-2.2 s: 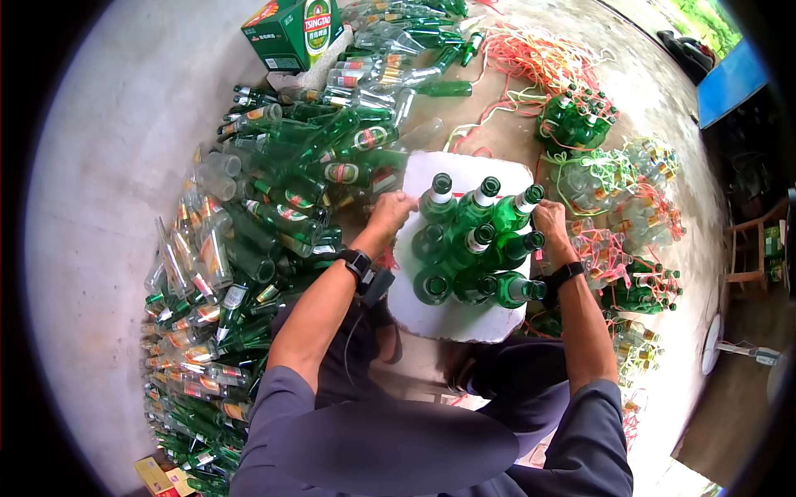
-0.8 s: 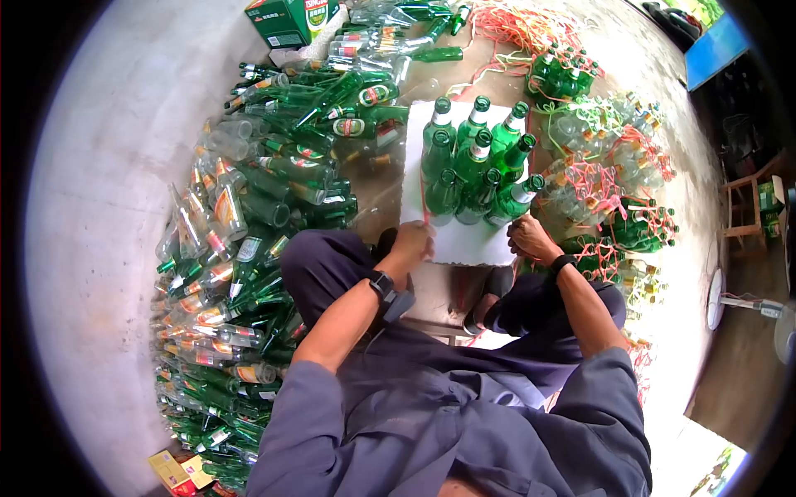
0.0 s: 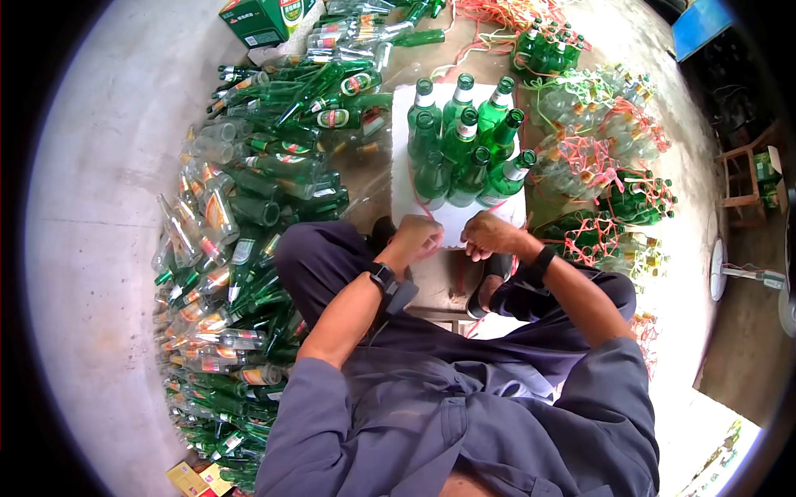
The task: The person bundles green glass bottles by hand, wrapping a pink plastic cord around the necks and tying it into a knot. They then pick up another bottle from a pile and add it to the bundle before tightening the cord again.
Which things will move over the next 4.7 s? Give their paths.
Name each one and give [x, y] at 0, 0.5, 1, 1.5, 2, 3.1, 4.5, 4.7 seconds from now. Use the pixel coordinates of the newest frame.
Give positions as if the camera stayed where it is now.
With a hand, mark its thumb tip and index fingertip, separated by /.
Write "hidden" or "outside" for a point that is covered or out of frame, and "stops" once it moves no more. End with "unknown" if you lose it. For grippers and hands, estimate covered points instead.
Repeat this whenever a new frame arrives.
pink plastic cord: [425, 207] [461, 229] [437, 224] [424, 215] [423, 212] [430, 217] stops
left hand: [441, 222]/[441, 229] [444, 224]/[445, 228] [427, 214]/[428, 225] [417, 205]/[415, 210] [381, 205]/[380, 203] [423, 206]/[424, 209] [423, 212]/[422, 216] [423, 218]/[422, 222]
right hand: [466, 244]/[465, 245] [434, 270]/[435, 268] [445, 247]/[450, 239] [430, 236]/[427, 241] [426, 209]/[420, 213] [426, 232]/[424, 237] [451, 248]/[450, 251] [451, 249]/[447, 252]

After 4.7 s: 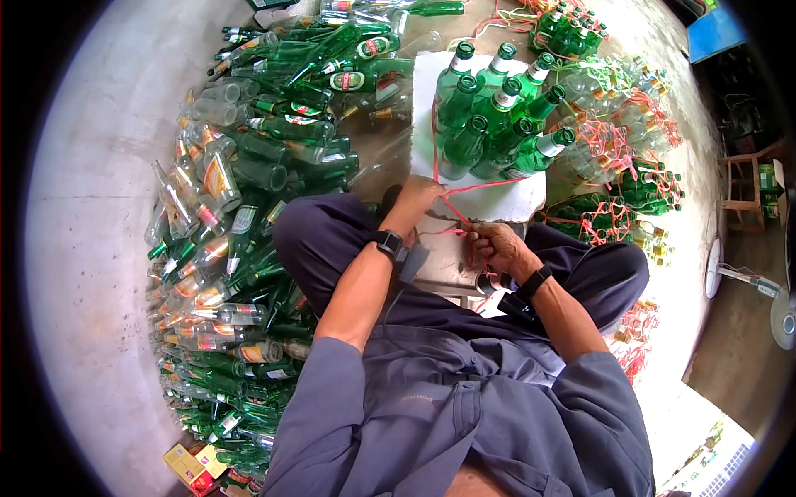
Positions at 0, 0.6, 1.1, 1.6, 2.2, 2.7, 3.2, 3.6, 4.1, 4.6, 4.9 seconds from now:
left hand: [447, 187]/[445, 192] [416, 175]/[417, 177] [395, 181]/[398, 183] [434, 180]/[436, 160] [427, 197]/[428, 194] [447, 178]/[446, 188] [448, 170]/[450, 175] [448, 179]/[452, 177] [448, 181]/[450, 182] [457, 179]/[460, 180] [454, 182]/[452, 191]
right hand: [474, 221]/[470, 224] [453, 206]/[443, 204] [448, 182]/[440, 185] [445, 184]/[443, 193] [445, 186]/[439, 195] [448, 188]/[443, 197] [455, 194]/[450, 204] [453, 195]/[448, 203] [470, 176]/[461, 181] [478, 169]/[471, 173] [495, 165]/[483, 165]

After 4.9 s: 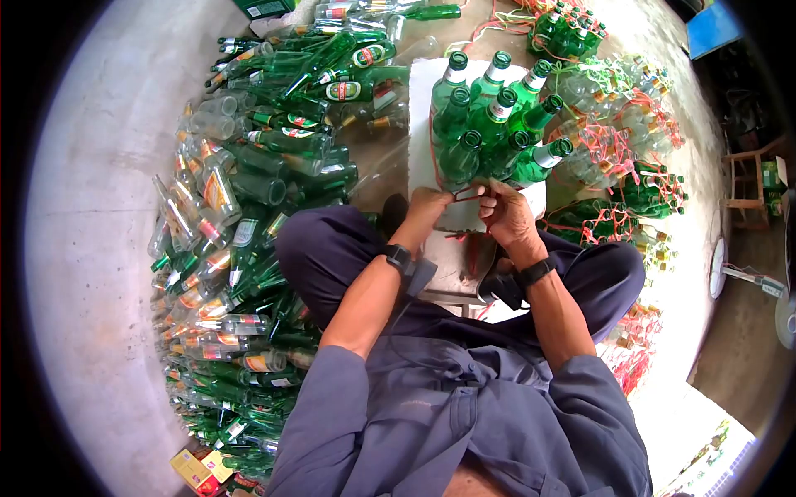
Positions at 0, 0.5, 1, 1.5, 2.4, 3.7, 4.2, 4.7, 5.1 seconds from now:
left hand: [452, 195]/[450, 203] [445, 194]/[442, 194] [442, 185]/[443, 193] [444, 193]/[450, 201] [439, 200]/[438, 202] [429, 158]/[425, 168] [419, 161]/[419, 166] [429, 171]/[428, 171] [431, 183]/[428, 181]
right hand: [492, 179]/[480, 178] [515, 179]/[487, 176] [489, 191]/[468, 194] [520, 195]/[488, 196] [460, 209]/[451, 210] [461, 208]/[459, 211] [465, 211]/[463, 215] [462, 219]/[455, 212] [455, 231]/[447, 223]

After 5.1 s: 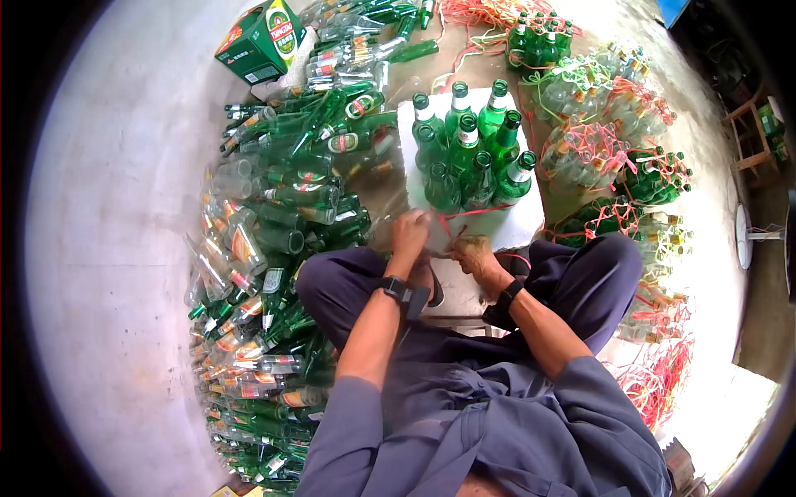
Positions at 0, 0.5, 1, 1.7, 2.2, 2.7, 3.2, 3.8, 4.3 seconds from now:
right hand: [458, 256]/[450, 250] [434, 277]/[424, 269] [466, 226]/[465, 223] [439, 224]/[437, 229] [437, 218]/[435, 223] [438, 219]/[437, 222] stops

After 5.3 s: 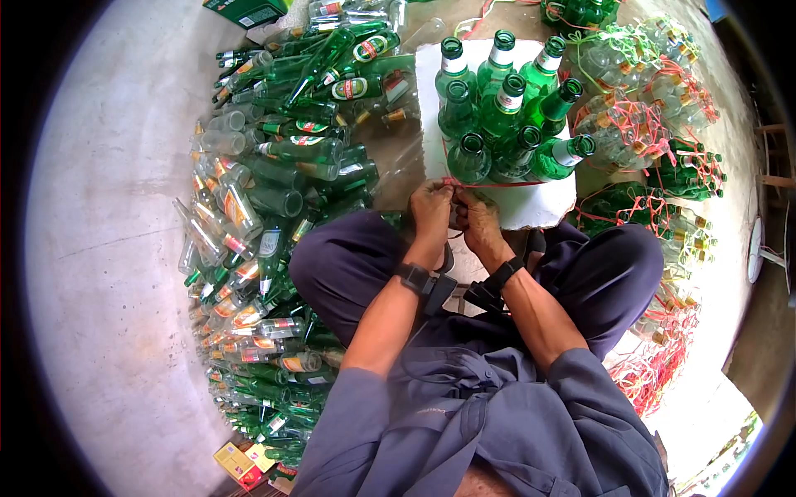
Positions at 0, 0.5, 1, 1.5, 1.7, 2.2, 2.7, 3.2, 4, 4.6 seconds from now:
left hand: [451, 185]/[452, 183] [448, 182]/[450, 182] [443, 179]/[446, 177] [438, 170]/[439, 174] [441, 166]/[441, 170] [444, 168]/[448, 168] [436, 171]/[438, 172] [442, 183]/[441, 179] [447, 182]/[447, 187] [444, 186]/[448, 183]
right hand: [459, 188]/[456, 186] [461, 187]/[457, 188] [463, 188]/[459, 190] [457, 198]/[450, 198] [449, 203]/[444, 202] [444, 205]/[441, 207] [452, 202]/[448, 207] [438, 220]/[437, 217] [450, 194]/[443, 197] [455, 181]/[454, 180]

